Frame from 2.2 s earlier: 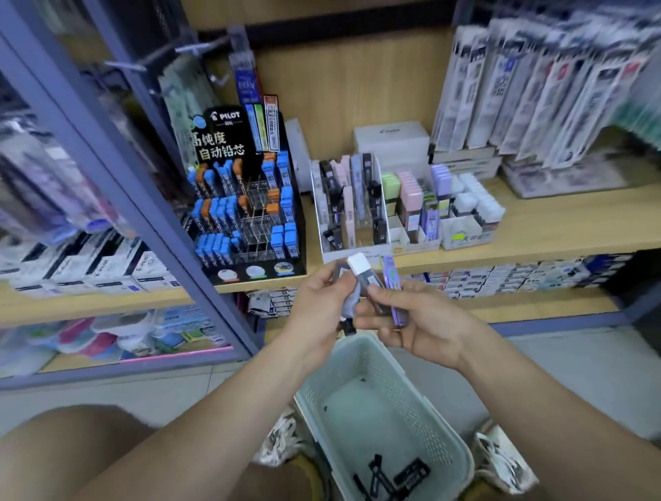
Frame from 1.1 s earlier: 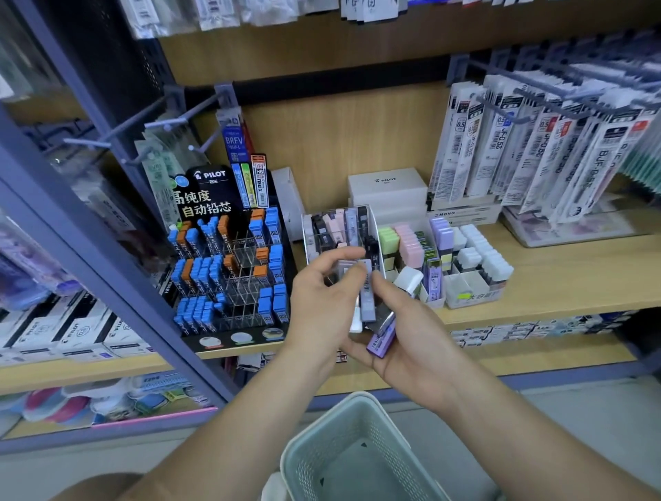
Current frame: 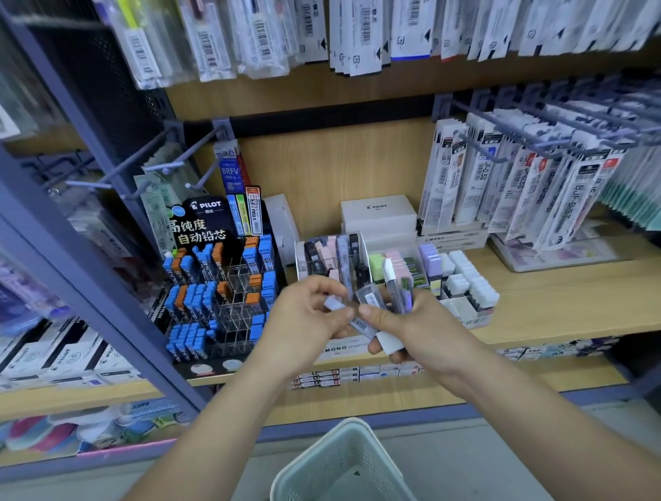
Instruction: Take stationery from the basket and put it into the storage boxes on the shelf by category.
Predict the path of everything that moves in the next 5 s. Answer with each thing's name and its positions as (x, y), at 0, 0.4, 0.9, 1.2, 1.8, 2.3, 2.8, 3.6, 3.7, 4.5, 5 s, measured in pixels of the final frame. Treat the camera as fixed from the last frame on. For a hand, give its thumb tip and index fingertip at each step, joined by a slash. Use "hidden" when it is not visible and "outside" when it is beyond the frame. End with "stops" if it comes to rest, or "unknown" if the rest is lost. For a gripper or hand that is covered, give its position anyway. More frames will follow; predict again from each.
pale blue lead case: (349, 316) (342, 265) (348, 279) stops
black lead case: hidden (412, 254) (393, 262) (391, 266) (390, 275) (333, 305) (351, 309) (358, 320) (359, 320) hidden hidden
grey lead case with white cap: (379, 319) (430, 278) (417, 281) (418, 283) (421, 274) (403, 284) (410, 274) (399, 282) (398, 284) (400, 288) (456, 274)
grey lead case with white cap: (393, 284) (443, 244) (430, 247) (432, 250) (445, 246) (420, 255) (432, 251) (430, 264) (428, 265) (434, 261) (544, 243)
purple lead case: (407, 297) (457, 274) (442, 279) (443, 281) (445, 275) (427, 284) (437, 278) (437, 291) (436, 293) (449, 290) (555, 281)
left hand: (351, 309)/(349, 296) (343, 255)/(343, 251) (349, 263)/(348, 260) (348, 263)/(349, 264) (383, 278)/(384, 266) (334, 291)/(334, 285) (350, 295)/(351, 291) (357, 303)/(353, 310) (356, 308)/(353, 314) (392, 291)/(393, 281) (460, 270)/(456, 252)
right hand: (355, 304)/(368, 303) (412, 254)/(415, 266) (399, 258)/(394, 266) (400, 260)/(394, 266) (406, 252)/(399, 257) (387, 268)/(386, 273) (398, 265)/(393, 263) (398, 288)/(391, 274) (397, 288)/(391, 278) (414, 269)/(411, 285) (532, 257)/(514, 262)

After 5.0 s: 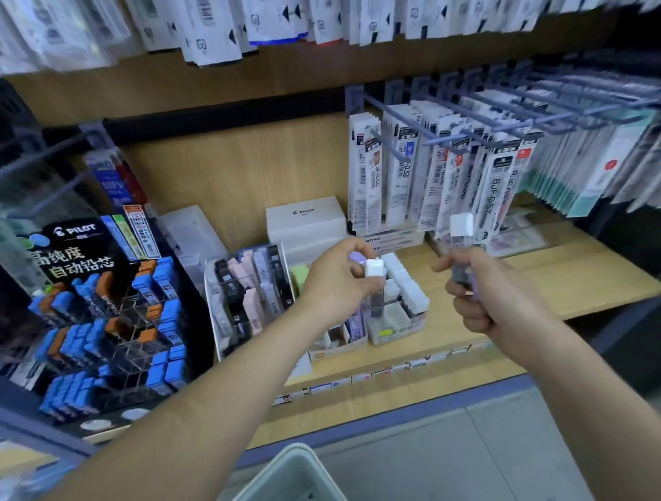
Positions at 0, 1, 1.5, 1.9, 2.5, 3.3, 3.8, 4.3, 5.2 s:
grey lead case with white cap: (376, 286) (391, 289) (397, 289) (397, 289) hidden hidden hidden hidden hidden
grey lead case with white cap: (462, 246) (448, 264) (423, 268) (386, 268) (392, 280) (392, 292) hidden hidden hidden
purple lead case: (474, 286) (479, 287) (474, 287) (485, 297) (473, 282) (459, 284) (380, 294) (349, 317) (359, 318)
left hand: (382, 279)/(376, 261) (395, 275)/(383, 272) (406, 238)/(417, 246) (390, 267)/(393, 255) (393, 273)/(398, 264) (398, 291)/(398, 278) (351, 276)/(356, 265) (344, 294)/(347, 283) (302, 386)/(315, 390)
right hand: (451, 262)/(434, 268) (444, 277)/(435, 275) (434, 284)/(426, 271) (474, 266)/(460, 264) (467, 257)/(441, 256) (454, 258)/(438, 258) (389, 278)/(383, 290) (387, 296)/(374, 299) (390, 359)/(376, 370)

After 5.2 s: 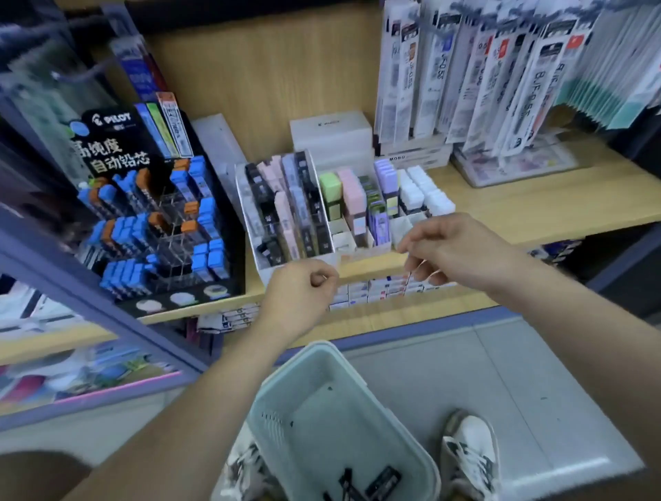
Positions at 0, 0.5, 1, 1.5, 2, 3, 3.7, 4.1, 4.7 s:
bunch of black lead cases: (364, 486) (364, 486) (347, 495) (344, 475) (368, 415) (381, 382) (400, 382) (368, 449) (355, 430)
left hand: (330, 278)/(342, 280) (326, 468)/(345, 467) (332, 498)/(329, 485) (315, 474)/(326, 463) (334, 459)/(330, 454) (340, 396)/(346, 400) (370, 458)/(359, 454) (359, 425)/(353, 421) (341, 410)/(351, 409)
right hand: (416, 247)/(402, 256) (363, 479)/(352, 467) outside/(377, 496) (365, 481)/(364, 483) (381, 438)/(382, 431) (379, 380)/(371, 383) (395, 362)/(383, 386) (356, 460)/(350, 478) (351, 419)/(343, 420)

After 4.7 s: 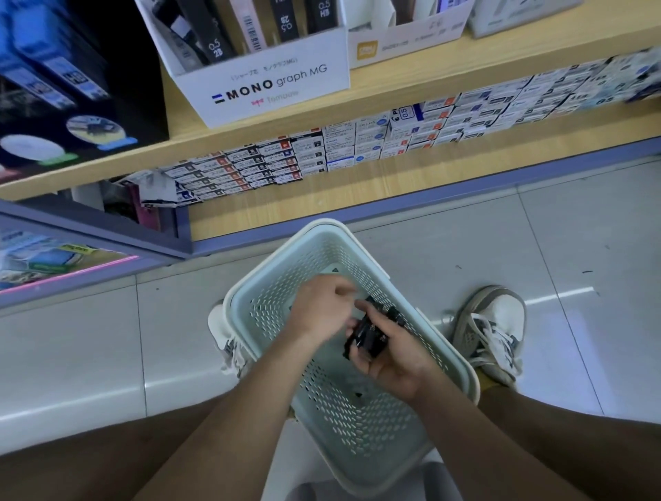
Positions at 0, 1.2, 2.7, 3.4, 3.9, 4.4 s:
bunch of black lead cases: (372, 331) (426, 348) outside outside outside outside
left hand: (348, 297)/(360, 293) (378, 308)/(370, 301) outside outside outside outside
right hand: (362, 307)/(350, 307) (392, 320)/(396, 336) outside outside outside outside

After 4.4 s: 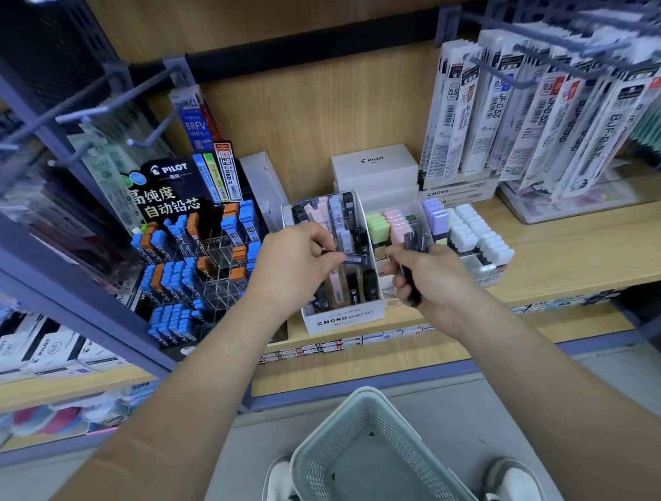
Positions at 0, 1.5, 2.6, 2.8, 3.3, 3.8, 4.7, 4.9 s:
bunch of black lead cases: (412, 267) (400, 253) (427, 226) (424, 225) (425, 224) (414, 228) (451, 220) (445, 226)
black lead case: hidden (390, 264) (351, 292) (357, 290) stops
black lead case: hidden hidden (417, 222) (411, 228) (401, 224) (352, 210) (362, 242) (363, 243)
left hand: (343, 252)/(336, 252) (380, 238)/(400, 252) (348, 277)/(351, 274) (353, 279)/(360, 274) (356, 285)/(367, 264) (362, 216)/(377, 217) (353, 237)/(357, 230) (358, 236)/(356, 234)
right hand: (389, 253)/(382, 252) (380, 272)/(382, 265) (405, 220)/(389, 224) (404, 225)/(386, 229) (404, 220)/(388, 232) (384, 221)/(379, 238) (430, 220)/(417, 219) (427, 222)/(410, 229)

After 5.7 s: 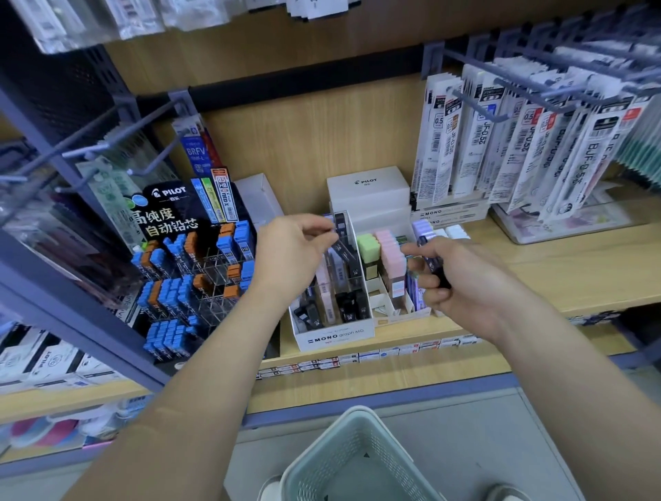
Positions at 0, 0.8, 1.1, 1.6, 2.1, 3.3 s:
bunch of black lead cases: (434, 265) (401, 251) (411, 253) (374, 255) (337, 207) (342, 230)
black lead case: (342, 238) (354, 263) (350, 256) hidden hidden hidden
left hand: (334, 231)/(334, 224) (355, 255)/(359, 249) (352, 241)/(358, 247) (376, 252)/(377, 223) (334, 195)/(335, 184) (315, 301)/(313, 295)
right hand: (412, 253)/(400, 251) (401, 258)/(393, 249) (395, 261)/(406, 242) (374, 255)/(376, 247) (395, 249)/(383, 237) (396, 267)/(383, 255)

